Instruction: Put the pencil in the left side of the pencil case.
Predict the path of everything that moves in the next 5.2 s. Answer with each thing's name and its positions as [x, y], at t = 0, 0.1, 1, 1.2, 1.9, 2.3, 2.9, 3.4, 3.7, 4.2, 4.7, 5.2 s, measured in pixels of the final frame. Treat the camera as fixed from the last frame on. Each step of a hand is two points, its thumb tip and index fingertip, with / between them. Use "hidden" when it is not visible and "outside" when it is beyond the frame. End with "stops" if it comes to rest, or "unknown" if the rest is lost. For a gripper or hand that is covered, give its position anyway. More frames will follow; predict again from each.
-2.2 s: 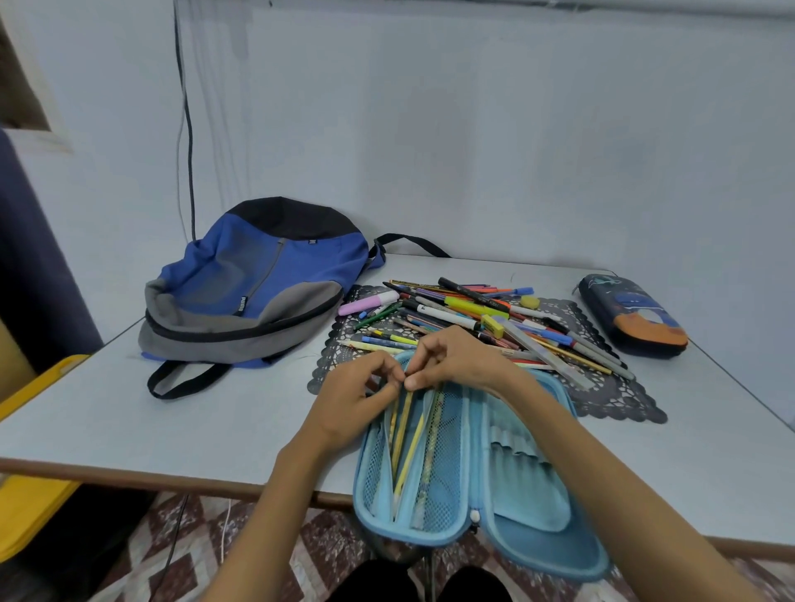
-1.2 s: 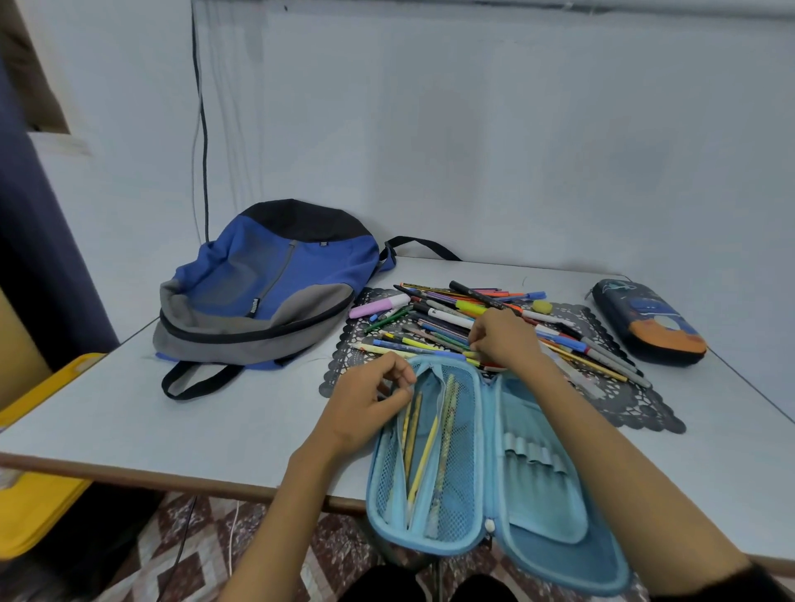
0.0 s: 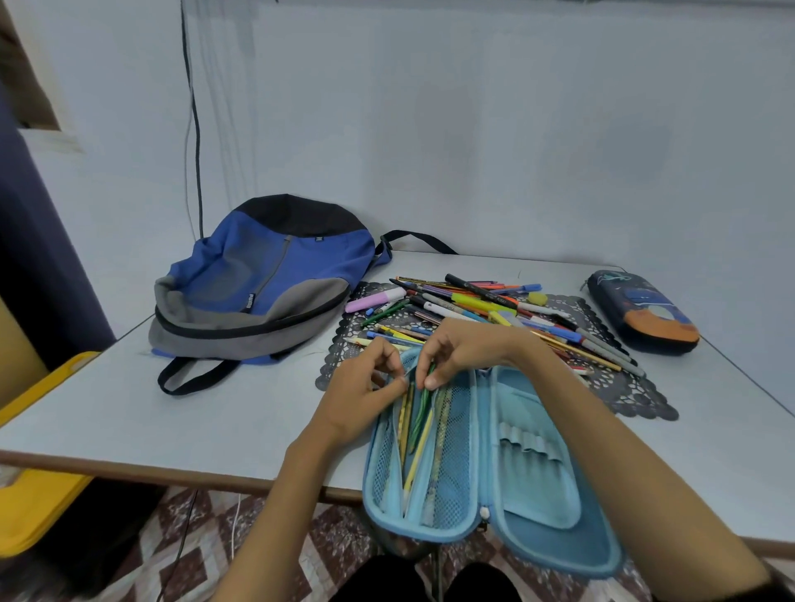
green pencil: [419, 417] [416, 424] [415, 438] [408, 433] stops
blue pencil: hidden hidden hidden hidden [440, 339] [441, 347] [450, 335] [417, 422] [414, 431] stops
gray pencil: hidden hidden hidden hidden hidden hidden hidden hidden hidden [441, 339] [434, 311] [429, 333]
right hand: [426, 385]/[418, 383] [420, 391]/[411, 389] [411, 403]/[411, 390] [431, 340]/[426, 339] [486, 335]/[484, 342] [474, 340]/[471, 345] [464, 292]/[465, 286] [413, 374]/[421, 370] [408, 400]/[409, 390] [451, 328]/[448, 332] [448, 304]/[449, 302] [457, 304]/[461, 293]

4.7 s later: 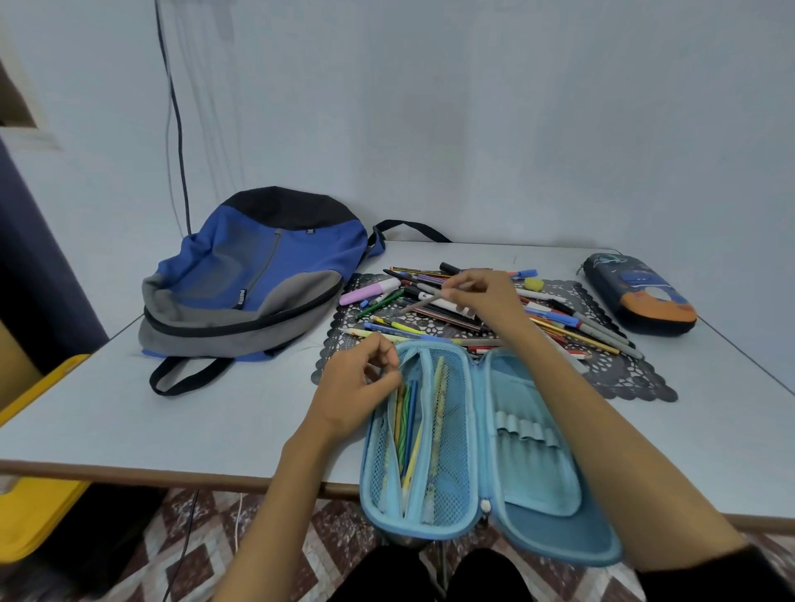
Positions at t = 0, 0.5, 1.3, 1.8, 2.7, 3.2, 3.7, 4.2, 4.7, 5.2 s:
gray pencil: [429, 300] [424, 322] [402, 400] [395, 415] [392, 415] hidden hidden hidden hidden hidden
bright yellow pencil: [409, 329] [409, 329] [409, 329] [409, 329] [409, 329] [409, 329] [406, 326] [400, 282] [424, 380] [403, 401]
right hand: [443, 292]/[443, 290] [452, 292]/[455, 281] [407, 380]/[409, 355] [398, 387]/[407, 368] [403, 371]/[404, 371] [427, 329]/[428, 327] [433, 329]/[432, 335] [426, 294]/[424, 294] [442, 356]/[434, 353] [404, 392]/[392, 383]

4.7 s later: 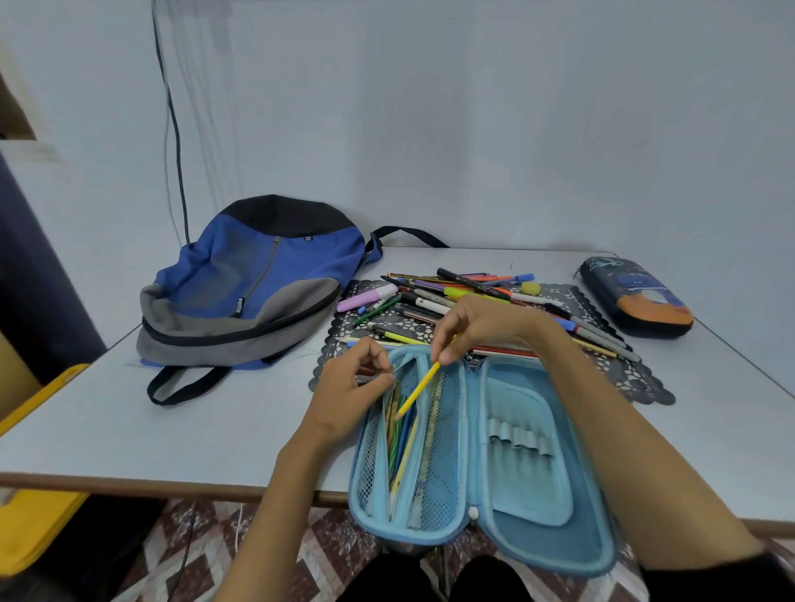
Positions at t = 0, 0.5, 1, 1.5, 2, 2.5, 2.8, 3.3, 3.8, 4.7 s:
bright yellow pencil: [420, 387] [399, 409] [395, 408] [393, 411] [393, 411] [393, 411] [393, 411] [393, 411] [393, 411] hidden
black pencil: [389, 334] [389, 334] [389, 334] [389, 334] [394, 334] [396, 332] [409, 388] [397, 411] [398, 411] [396, 419]
right hand: [438, 363]/[430, 359] [401, 399]/[389, 390] [401, 385]/[395, 355] [431, 322]/[416, 328] [424, 342]/[423, 343] [421, 328]/[411, 324] [423, 359]/[413, 358] [402, 391]/[391, 370] [401, 383]/[393, 351] [437, 334]/[424, 340]

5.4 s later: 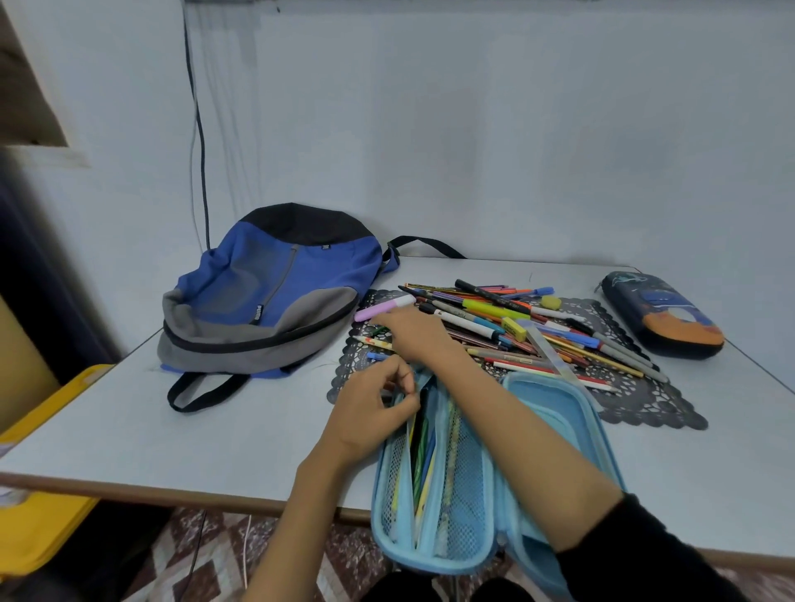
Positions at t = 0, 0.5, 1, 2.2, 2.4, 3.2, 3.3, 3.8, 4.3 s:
green pencil: hidden hidden [429, 325] [421, 460] [420, 460] [416, 455] stops
right hand: [400, 332]/[371, 317] [393, 329]/[381, 330] [443, 269]/[444, 259] [418, 409]/[425, 387] [419, 407]/[425, 392] [500, 333]/[488, 334] [522, 337]/[509, 339] [507, 345]/[503, 345] [509, 346]/[502, 345]

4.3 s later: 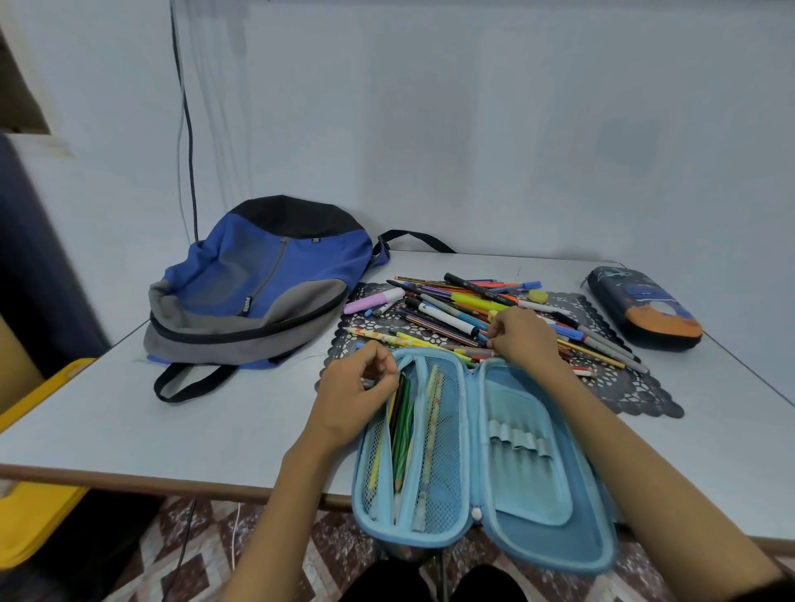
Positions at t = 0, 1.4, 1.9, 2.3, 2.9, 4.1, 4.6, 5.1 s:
red striped pencil: hidden hidden hidden hidden hidden [418, 366] [410, 405] [410, 412]
right hand: [497, 337]/[490, 337] [404, 380]/[406, 366] [398, 388]/[404, 362] [498, 331]/[491, 331] [500, 306]/[496, 308] [416, 349]/[424, 333] [402, 384]/[413, 370] [409, 393]/[406, 385]

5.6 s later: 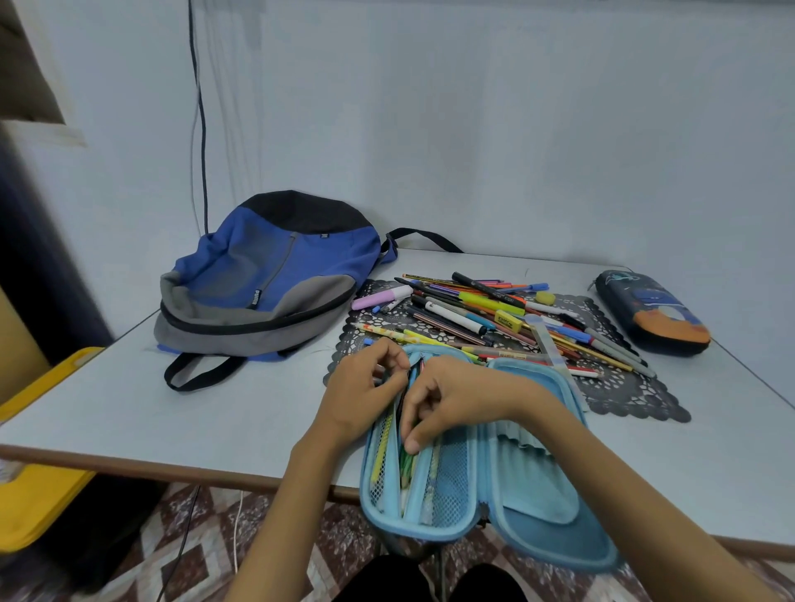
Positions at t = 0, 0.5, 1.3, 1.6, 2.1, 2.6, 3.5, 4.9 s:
red striped pencil: [406, 449] [408, 450] hidden hidden [420, 399] stops
dark brown pencil: hidden hidden [445, 327] [445, 327] [445, 327] [450, 329] [416, 356] [408, 408]
left hand: [403, 372]/[409, 370] [403, 368]/[405, 366] [431, 393]/[424, 371] [430, 399]/[423, 370] [425, 381]/[420, 372] [415, 375]/[417, 371] [404, 374]/[413, 370] [404, 377]/[413, 376]
right hand: [403, 447]/[399, 440] [404, 447]/[411, 428] [422, 419]/[416, 416] [418, 416]/[412, 413] [491, 322]/[480, 324] [495, 336]/[496, 344] [402, 287]/[391, 283] [418, 371]/[423, 364]

